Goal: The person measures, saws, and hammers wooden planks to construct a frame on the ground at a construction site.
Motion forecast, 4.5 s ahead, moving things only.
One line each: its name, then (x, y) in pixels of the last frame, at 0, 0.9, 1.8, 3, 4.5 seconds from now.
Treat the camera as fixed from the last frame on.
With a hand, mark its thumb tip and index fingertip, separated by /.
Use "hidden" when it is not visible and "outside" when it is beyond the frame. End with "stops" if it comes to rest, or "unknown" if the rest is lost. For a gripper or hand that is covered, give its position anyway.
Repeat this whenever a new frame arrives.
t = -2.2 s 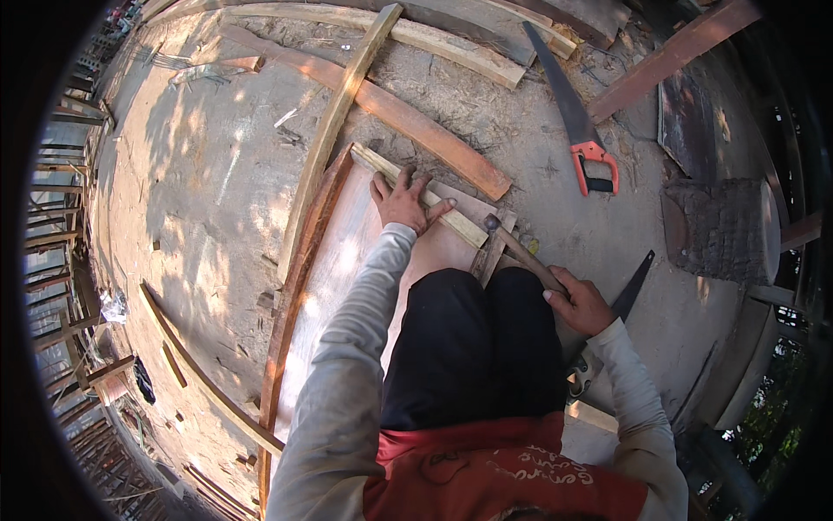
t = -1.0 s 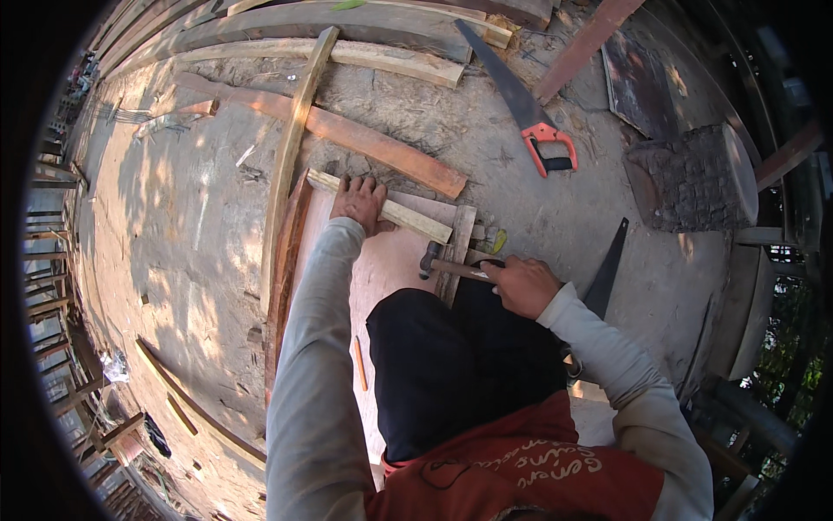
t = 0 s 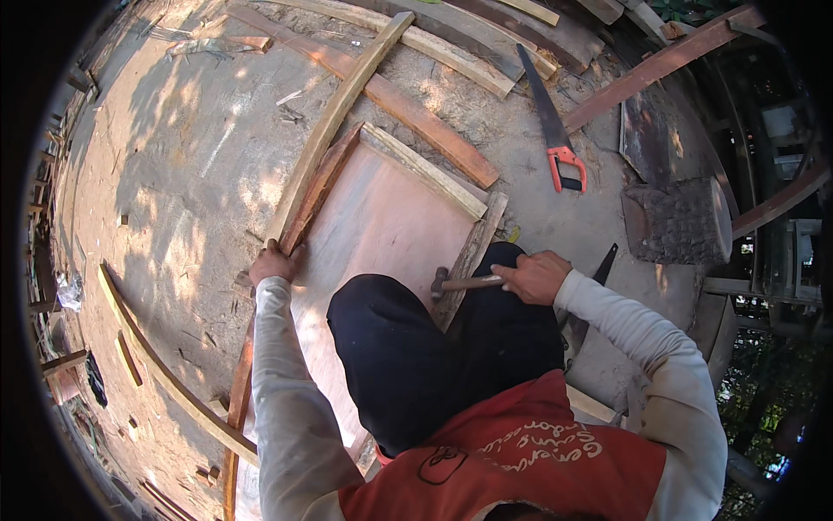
wooden-handled hammer: (469, 283) (484, 235) (475, 263) (483, 193) (434, 163)
right hand: (509, 288)/(502, 270) (512, 262)/(515, 247) (511, 273)/(511, 266) (520, 227)/(516, 212) (461, 201)/(465, 182)

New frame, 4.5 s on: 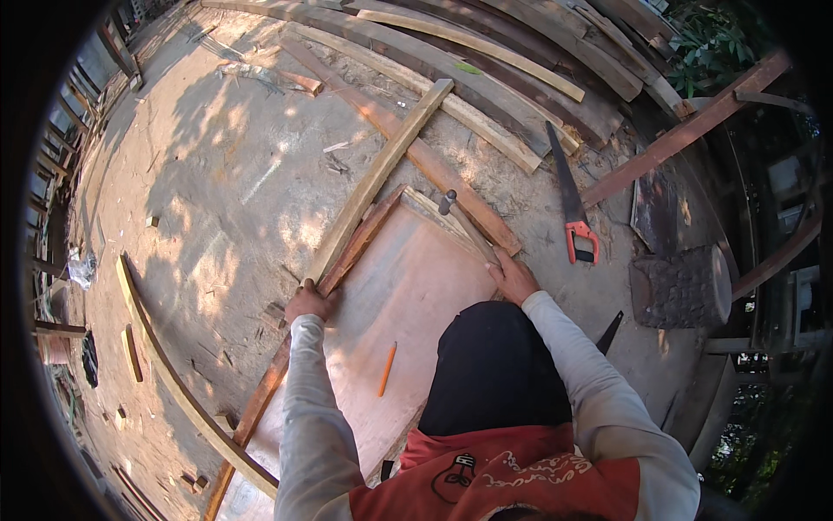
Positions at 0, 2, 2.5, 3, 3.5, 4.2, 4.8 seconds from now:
wooden-handled hammer: (470, 231) (511, 292) (503, 312) (507, 306) (506, 306) (511, 323) (550, 371)
short pale wooden batten: (445, 220) (512, 209) (517, 204) (520, 203) (518, 206) (508, 198) (507, 232)
left hand: (339, 289)/(311, 287) (487, 235)/(469, 239) (485, 235)/(466, 240) (482, 236)/(465, 242) (483, 235)/(467, 242) (484, 235)/(477, 236) (471, 221)/(458, 218)
right hand: (490, 267)/(496, 251) (543, 323)/(537, 303) (538, 341)/(531, 320) (549, 335)/(540, 313) (545, 336)/(539, 315) (536, 345)/(539, 331) (543, 400)/(547, 391)

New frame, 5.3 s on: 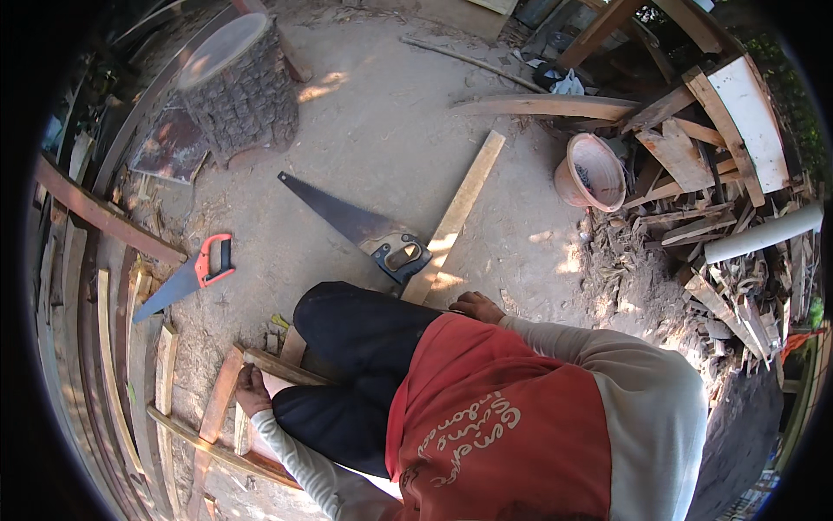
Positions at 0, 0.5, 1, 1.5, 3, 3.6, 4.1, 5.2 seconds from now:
orange plastic nail bucket: (591, 173) (591, 175) (521, 254) stops
red utility knife: hidden hidden (492, 258) (492, 258) (508, 242) (510, 241) hidden (508, 239)
left hand: (255, 366)/(252, 362) (234, 359)/(236, 360) (229, 359)/(231, 367) (233, 362)/(235, 370) (236, 362)/(240, 367) (237, 362)/(241, 367) (237, 364)/(240, 368) (248, 363)/(244, 363)
right hand: (461, 315)/(458, 297) (568, 198)/(572, 187) (508, 242)/(506, 236) (488, 240)/(489, 229) (489, 271)/(483, 261) (517, 256)/(515, 252) (490, 251)/(484, 244) (489, 254)/(483, 249)

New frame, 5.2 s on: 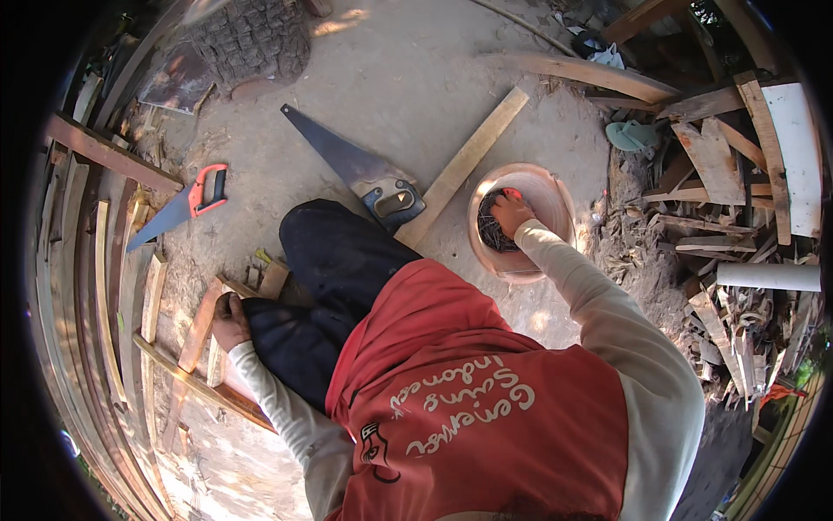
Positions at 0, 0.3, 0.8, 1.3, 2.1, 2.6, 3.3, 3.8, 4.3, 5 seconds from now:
wooden-handled hammer: hidden hidden hidden hidden hidden hidden hidden (339, 212) (300, 191) (315, 198)
small bunch of nails: hidden hidden hidden (523, 208) (270, 268) (324, 296) (221, 357) (224, 306) (224, 300) hidden
left hand: (231, 295)/(228, 294) (242, 295)/(237, 293) (253, 289)/(247, 288) (252, 290)/(245, 288) (270, 263)/(273, 254) (333, 297)/(325, 286) (222, 355)/(223, 352) (222, 301)/(221, 303) (229, 304)/(226, 303) (239, 313)/(236, 311)
right hand: (497, 217)/(492, 210) (506, 217)/(502, 209) (501, 218)/(488, 209) (506, 211)/(505, 204) (335, 238)/(335, 234) (323, 283)/(326, 278) (400, 257)/(404, 240) (338, 216)/(342, 206) (302, 198)/(300, 180) (314, 208)/(312, 188)

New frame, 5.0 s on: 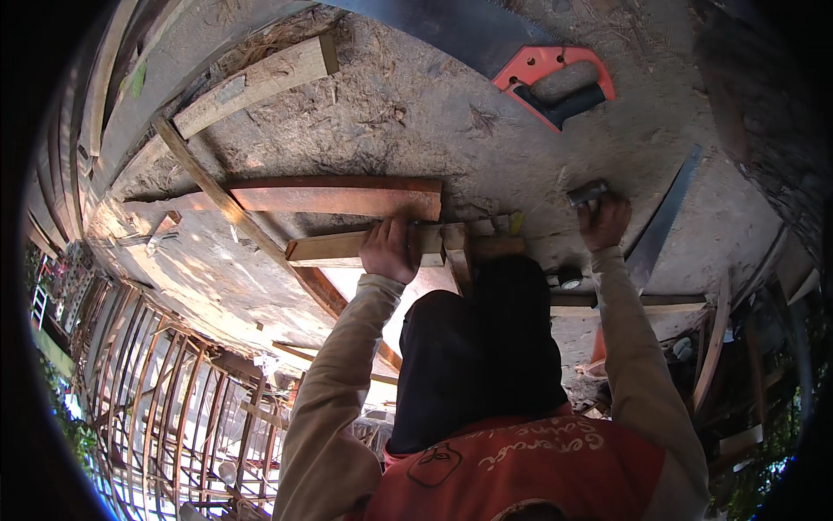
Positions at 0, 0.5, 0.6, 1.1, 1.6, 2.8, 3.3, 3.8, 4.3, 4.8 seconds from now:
wooden-handled hammer: (595, 211) (589, 206) (589, 204) (598, 223) (598, 223) (598, 223) (598, 223) (598, 223) (590, 200) (560, 296)
small bunch of nails: hidden hidden hidden (362, 179) (368, 192) (365, 181) (361, 189) (340, 186) (474, 211) (479, 201)
left hand: (412, 229)/(406, 219) (408, 221)/(401, 207) (407, 215)/(401, 202) (368, 185)/(359, 175) (371, 195)/(362, 190) (367, 190)/(361, 182) (363, 195)/(356, 185) (340, 186)/(343, 179) (479, 229)/(480, 210) (481, 217)/(483, 198)
right hand: (580, 205)/(600, 192) (578, 200)/(598, 187) (580, 198)/(599, 185) (534, 208)/(547, 191) (452, 213)/(461, 201) (442, 213)/(458, 202) (450, 187)/(451, 193) (451, 214)/(452, 203) (582, 215)/(599, 206) (533, 318)/(539, 291)

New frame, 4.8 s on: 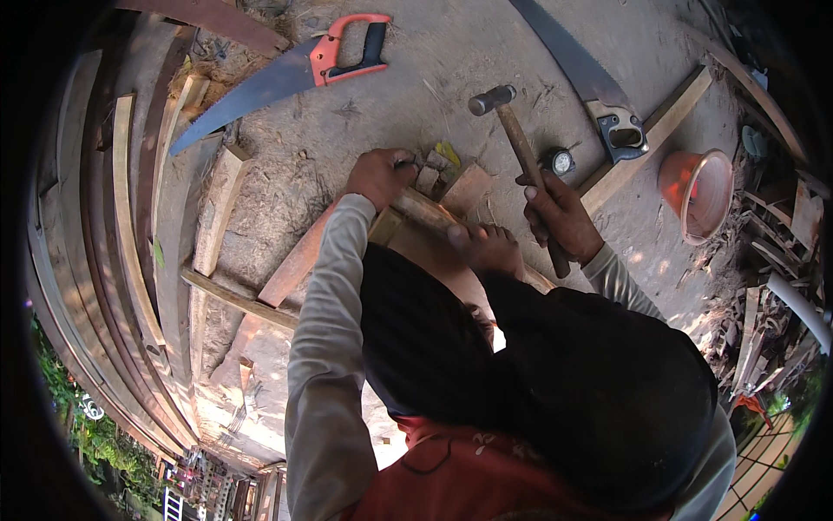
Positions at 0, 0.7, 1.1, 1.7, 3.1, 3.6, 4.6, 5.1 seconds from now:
wooden-handled hammer: (523, 156) (527, 166) (492, 184) (551, 127) (547, 138) (605, 95) (648, 64) (661, 89)
left hand: (413, 171)/(410, 161) (416, 174)/(413, 167) (416, 177)/(412, 168) (417, 177)/(413, 168) (351, 263)/(346, 265) (355, 262)/(349, 262) (359, 261)/(353, 260) (361, 259)/(353, 257)
right hand: (526, 199)/(517, 180) (535, 205)/(530, 174) (510, 218)/(499, 190) (537, 169)/(524, 159) (560, 177)/(558, 179) (606, 139)/(597, 148) (621, 91)/(611, 103) (629, 94)/(619, 107)

